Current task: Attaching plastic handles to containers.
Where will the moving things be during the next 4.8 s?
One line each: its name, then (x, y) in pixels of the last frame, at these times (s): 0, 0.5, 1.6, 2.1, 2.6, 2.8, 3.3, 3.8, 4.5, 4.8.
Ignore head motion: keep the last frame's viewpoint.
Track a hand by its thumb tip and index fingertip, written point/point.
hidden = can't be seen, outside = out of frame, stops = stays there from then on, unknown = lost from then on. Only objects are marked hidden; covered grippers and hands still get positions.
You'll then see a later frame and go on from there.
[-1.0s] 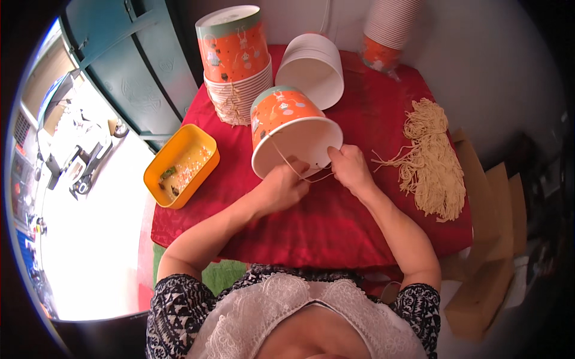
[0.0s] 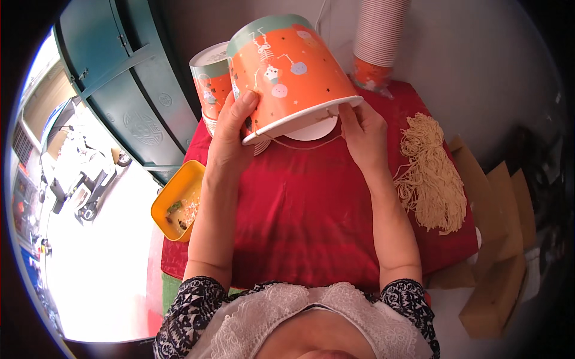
orange paper bucket with string handle: (287, 76) (329, 94) (292, 75) (339, 93) (319, 87) (307, 90) (293, 110) (147, 78) (202, 46) (213, 59)
left hand: (248, 94)/(258, 80) (309, 132)/(270, 81) (246, 87)/(261, 79) (295, 109)/(289, 92) (298, 108)/(278, 88) (291, 111)/(278, 90) (284, 116)/(265, 91) (168, 82)/(115, 79) (209, 54)/(173, 45) (228, 69)/(186, 46)
right hand: (345, 101)/(340, 109) (349, 116)/(351, 114) (353, 112)/(353, 101) (300, 153)/(298, 153) (308, 143)/(313, 151) (308, 150)/(316, 162) (303, 172)/(291, 156) (365, 166)/(364, 155) (367, 162)/(365, 156) (362, 161)/(358, 156)

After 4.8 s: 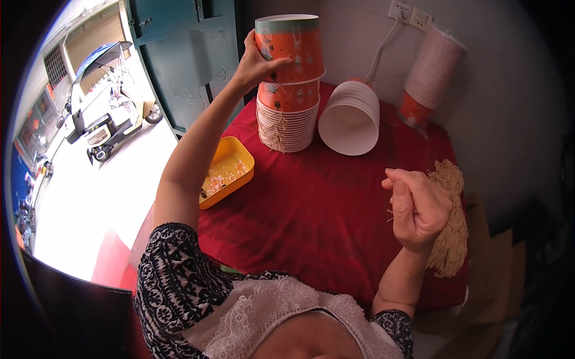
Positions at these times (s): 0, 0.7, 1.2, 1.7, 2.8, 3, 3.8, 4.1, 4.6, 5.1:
orange paper bucket with string handle: (289, 49) (294, 67) (293, 72) (295, 74) (309, 83) stops
orange paper bucket with white inside: (349, 127) (349, 127) (349, 127) (349, 127) (349, 127) (346, 127) (342, 132) (339, 139) (320, 150) (309, 170)
left hand: (293, 64)/(258, 30) (298, 85)/(262, 45) (298, 90)/(263, 50) (297, 93)/(265, 52) (320, 109)/(324, 98) (333, 108)/(341, 100) (331, 108)/(338, 106) (325, 106)/(330, 96) (277, 138)/(280, 125) (255, 164)/(255, 156)
right hand: (395, 178)/(392, 173) (395, 176)/(388, 169) (396, 176)/(388, 170) (396, 175)/(389, 170) (448, 177)/(441, 170) (447, 181)/(439, 169) (431, 170)/(430, 168) (430, 173)/(430, 173) (483, 225)/(468, 203) (409, 193)/(408, 193)

